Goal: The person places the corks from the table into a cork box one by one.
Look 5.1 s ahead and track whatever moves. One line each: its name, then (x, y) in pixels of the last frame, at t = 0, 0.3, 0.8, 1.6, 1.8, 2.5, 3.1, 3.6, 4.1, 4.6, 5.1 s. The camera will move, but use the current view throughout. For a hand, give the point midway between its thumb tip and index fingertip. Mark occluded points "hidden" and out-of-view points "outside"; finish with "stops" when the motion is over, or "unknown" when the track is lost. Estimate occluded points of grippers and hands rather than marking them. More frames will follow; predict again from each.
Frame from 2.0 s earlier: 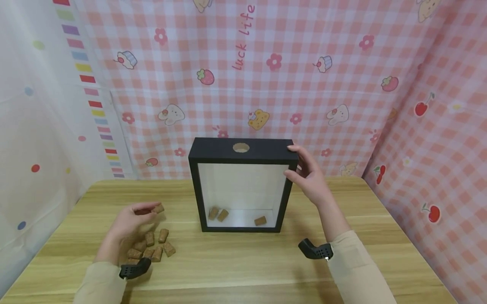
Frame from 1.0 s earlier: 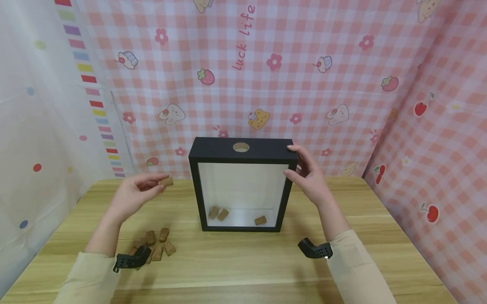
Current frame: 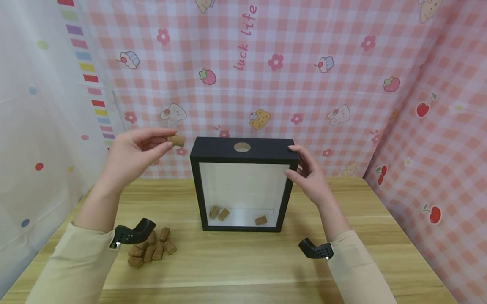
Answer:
brown cork: (177, 140) (192, 137) (222, 139) (241, 142) (254, 209) stops
left hand: (177, 139) (191, 134) (221, 135) (242, 137) (241, 138) (227, 143) (186, 148) (168, 175) (155, 204) (145, 231) (139, 247)

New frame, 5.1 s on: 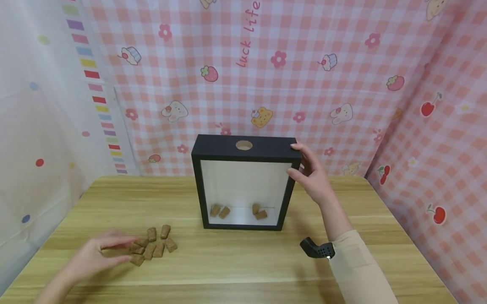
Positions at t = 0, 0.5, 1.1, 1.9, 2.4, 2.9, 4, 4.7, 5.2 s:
brown cork: (136, 259) (136, 259) (135, 260) (131, 244) (139, 223) (148, 193) (203, 136) (239, 137) (244, 142)
left hand: (140, 245) (139, 252) (140, 256) (136, 241) (141, 220) (150, 192) (203, 134) (238, 135) (244, 138)

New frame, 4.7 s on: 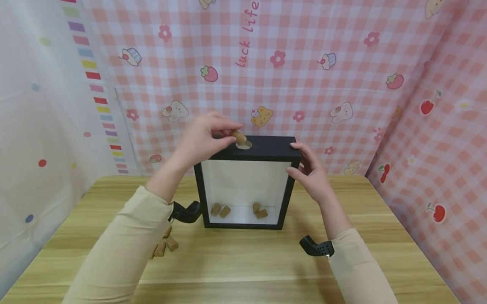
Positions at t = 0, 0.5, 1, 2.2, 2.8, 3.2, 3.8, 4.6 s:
brown cork: (239, 137) (244, 141) (265, 207) stops
left hand: (237, 134) (243, 137) (242, 138) (177, 163) (154, 198) (140, 222) (139, 239) (145, 245)

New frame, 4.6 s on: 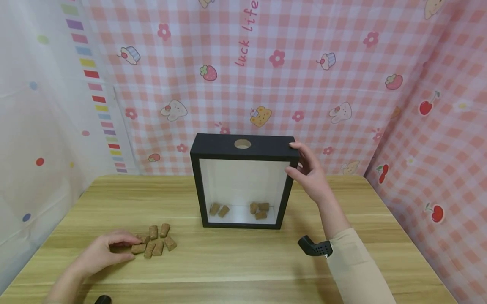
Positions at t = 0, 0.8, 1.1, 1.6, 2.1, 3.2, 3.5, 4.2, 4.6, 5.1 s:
brown cork: (139, 248) (134, 246) (132, 242) (136, 229) (160, 217) (193, 176) (208, 164) (236, 138) (242, 138) (235, 215)
left hand: (143, 245) (137, 242) (135, 238) (138, 224) (161, 211) (192, 171) (206, 159) (234, 133) (241, 133) (238, 132)

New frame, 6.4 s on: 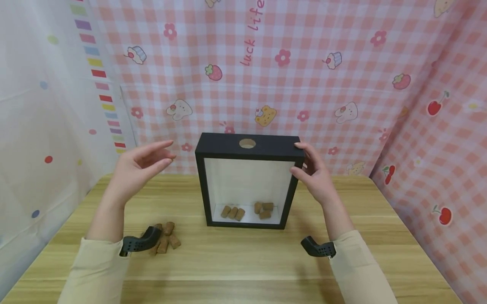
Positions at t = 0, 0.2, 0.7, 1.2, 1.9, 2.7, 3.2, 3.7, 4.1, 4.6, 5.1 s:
brown cork: (148, 237) (148, 237) (148, 237) (148, 237) (148, 237) (148, 237) (145, 237) (143, 230) (150, 218) (161, 202) (175, 180)
left hand: (174, 152) (169, 163) (158, 190) (148, 208) (148, 226) (151, 232) (149, 233) (148, 227) (154, 216) (163, 199) (176, 177)

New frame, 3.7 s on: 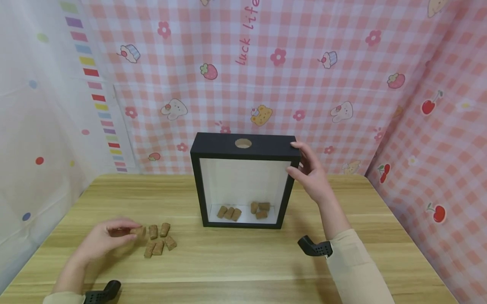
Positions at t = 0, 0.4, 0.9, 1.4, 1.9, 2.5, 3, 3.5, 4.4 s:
brown cork: (138, 231) (145, 220) (156, 203) (170, 181) (196, 157) (228, 140) (240, 136) (242, 139) (236, 209)
left hand: (143, 228) (149, 218) (158, 200) (171, 178) (195, 156) (226, 137) (238, 131) (241, 134) (239, 147)

